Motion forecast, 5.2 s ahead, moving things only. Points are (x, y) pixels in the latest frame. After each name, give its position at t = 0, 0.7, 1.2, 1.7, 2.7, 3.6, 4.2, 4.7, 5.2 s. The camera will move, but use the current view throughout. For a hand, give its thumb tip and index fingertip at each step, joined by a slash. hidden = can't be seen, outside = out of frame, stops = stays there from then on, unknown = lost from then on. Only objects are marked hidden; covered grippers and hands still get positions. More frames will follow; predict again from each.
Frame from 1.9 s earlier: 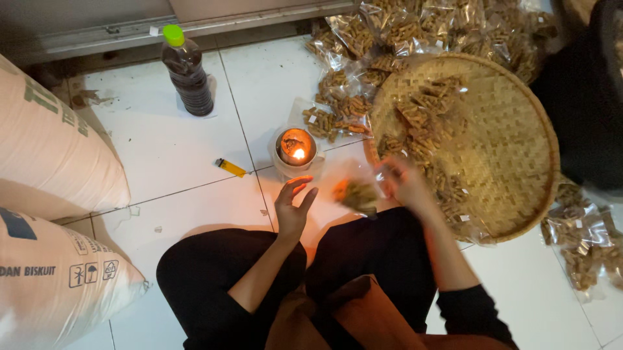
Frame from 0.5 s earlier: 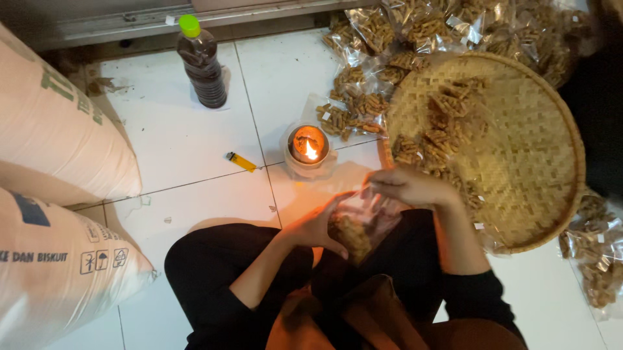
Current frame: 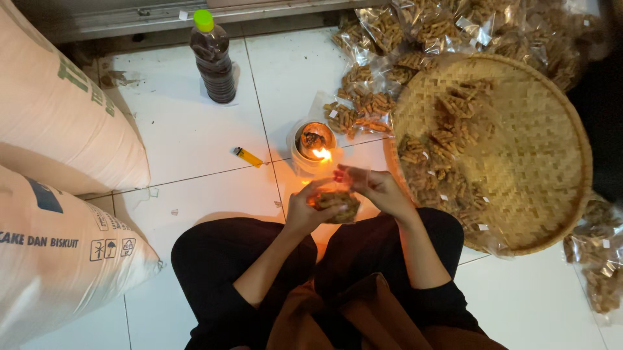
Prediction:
clear plastic snack packet: (335, 205) (327, 205) (326, 206) (323, 195) (323, 178) (321, 177) (319, 177) (316, 178) (315, 180)
left hand: (341, 209)/(332, 181) (310, 184)/(316, 183) (298, 180)/(308, 184) (319, 173)/(308, 176) (317, 168)/(313, 165) (315, 166)/(313, 165) (312, 171)/(311, 169) (307, 175)/(306, 172) (303, 178)/(302, 175)
right hand: (354, 185)/(346, 178) (351, 175)/(342, 179) (352, 180)/(342, 180) (334, 168)/(341, 173) (330, 166)/(329, 164) (328, 164)/(329, 163) (330, 164)/(325, 164) (327, 164)/(322, 164) (325, 163)/(319, 165)

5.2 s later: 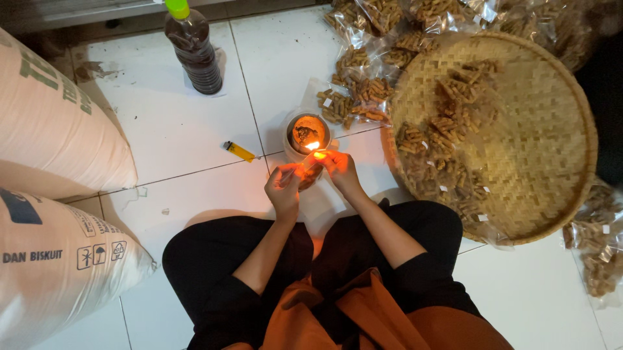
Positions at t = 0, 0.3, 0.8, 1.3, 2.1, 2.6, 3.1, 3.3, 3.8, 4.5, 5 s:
clear plastic snack packet: (310, 173) (309, 174) (307, 177) (308, 181) (316, 205) (330, 208) (325, 171) (319, 171) (319, 170) (324, 169) (326, 168)
left hand: (298, 172)/(296, 168) (297, 172)/(295, 169) (294, 173)/(293, 172) (301, 175)/(299, 172) (303, 183)/(302, 184) (323, 192)/(322, 190) (315, 150)/(312, 150) (307, 154)/(307, 155) (306, 157)/(306, 159) (310, 159)/(310, 159) (310, 160)/(309, 158)
right hand: (320, 156)/(314, 157) (321, 155)/(314, 157) (320, 153)/(310, 160) (327, 167)/(328, 153) (350, 199)/(359, 182) (352, 212)/(372, 164) (331, 149)/(326, 148) (325, 148)/(321, 147) (328, 153)/(324, 151) (338, 155)/(333, 154) (343, 155)/(339, 156)

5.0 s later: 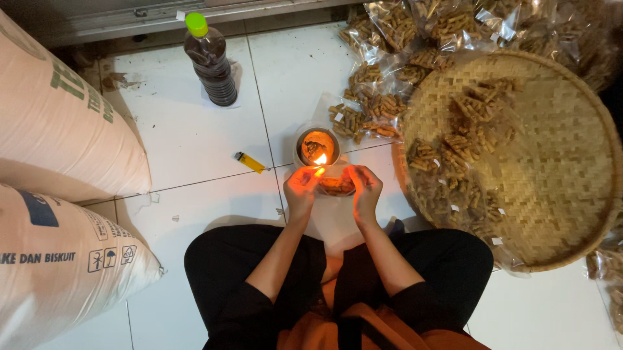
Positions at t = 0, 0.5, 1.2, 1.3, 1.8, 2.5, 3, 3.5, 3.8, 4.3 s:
clear plastic snack packet: (335, 182) (336, 182) (337, 183) (337, 184) (339, 184) (375, 198) hidden hidden hidden hidden
clear plastic snack packet: (471, 108) (471, 108) (471, 108) (471, 108) (471, 108) (471, 108) (478, 105) (462, 126) (435, 170) (348, 229)
left hand: (319, 173)/(319, 170) (321, 173)/(320, 171) (322, 173)/(321, 172) (323, 173)/(320, 172) (333, 182)/(331, 180) (347, 200)/(337, 181) (354, 210)/(354, 193) (352, 211)/(355, 200) (362, 218)/(349, 183) (352, 235)/(355, 210)
right hand: (352, 169)/(348, 169) (358, 169)/(352, 170) (362, 168)/(355, 170) (362, 168)/(355, 170) (354, 173)/(355, 167) (406, 182)/(403, 184) (468, 108)/(493, 109) (461, 131)/(462, 131) (443, 167)/(441, 162) (374, 200)/(402, 168)

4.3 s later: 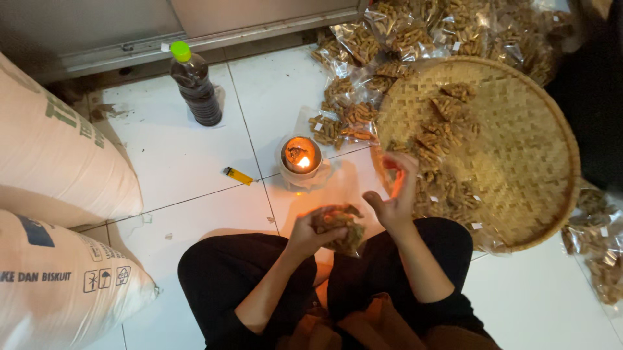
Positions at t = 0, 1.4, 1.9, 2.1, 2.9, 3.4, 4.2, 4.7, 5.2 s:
clear plastic snack packet: (339, 228) (317, 208) (320, 207) (316, 207) (313, 197) (311, 197) (308, 196) stops
left hand: (343, 233)/(343, 210) (301, 194)/(298, 194) (316, 186)/(294, 179) (312, 189)/(301, 178) (303, 182)/(303, 181) (301, 185)/(300, 182) (297, 187)/(297, 185) (292, 190)/(293, 187) (288, 195)/(290, 190)
right hand: (358, 193)/(379, 161) (340, 180)/(333, 184) (328, 184)/(333, 174) (325, 185)/(325, 184) (315, 181)/(319, 176) (314, 180)/(318, 177) (315, 180)/(311, 181) stops

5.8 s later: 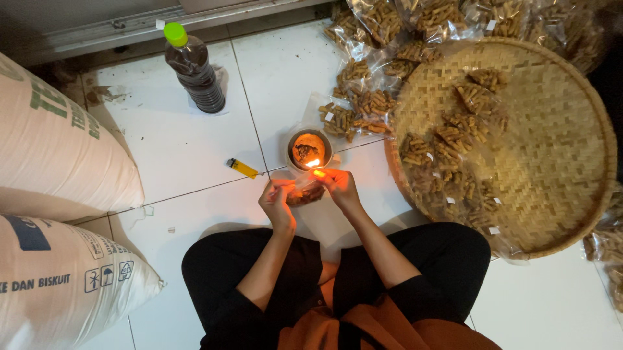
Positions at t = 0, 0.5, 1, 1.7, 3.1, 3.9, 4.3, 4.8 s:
clear plastic snack packet: (305, 192) (302, 193) (301, 194) (327, 184) (333, 184) stops
left hand: (284, 187)/(288, 184) (280, 187)/(286, 185) (278, 187)/(283, 186) (312, 174)/(312, 173) (315, 176)/(314, 174) (316, 177)/(314, 173) (317, 177)/(317, 174) (329, 190)/(330, 185)
right hand: (319, 173)/(312, 175) (317, 174)/(310, 177) (317, 176)/(309, 182) (348, 166)/(339, 174) (363, 166)/(354, 173) (366, 167)/(358, 175) (368, 165)/(360, 172) (336, 185)/(336, 181)

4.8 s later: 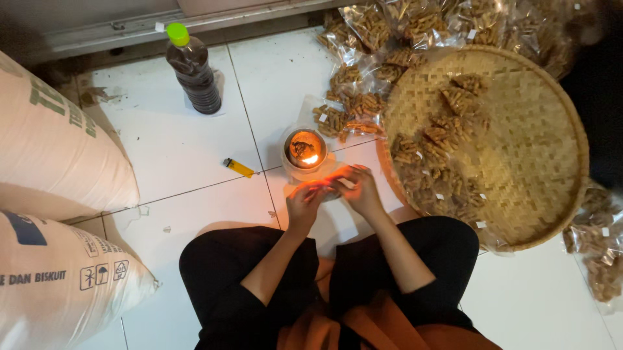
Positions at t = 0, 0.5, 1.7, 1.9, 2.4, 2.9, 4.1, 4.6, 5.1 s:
clear plastic snack packet: (329, 188) (399, 172) hidden hidden hidden hidden hidden hidden hidden
clear plastic snack packet: (468, 84) (468, 84) (478, 94) (472, 111) (333, 258) (331, 211) (320, 208) (310, 196) (313, 188)
left hand: (324, 189)/(324, 184) (342, 206)/(333, 180) (344, 213)/(344, 204) (349, 211)/(347, 194) (306, 245)/(354, 213) (327, 206)/(323, 190) (312, 186)/(301, 187) (308, 178)/(304, 171) (306, 175)/(304, 173)
right hand: (330, 183)/(331, 180) (429, 150)/(429, 148) (508, 80)/(508, 81) (518, 100)/(517, 103) (380, 218)/(375, 217) (352, 187)/(345, 176) (345, 182)/(335, 180) (324, 175)/(319, 173) (320, 172)/(323, 170)

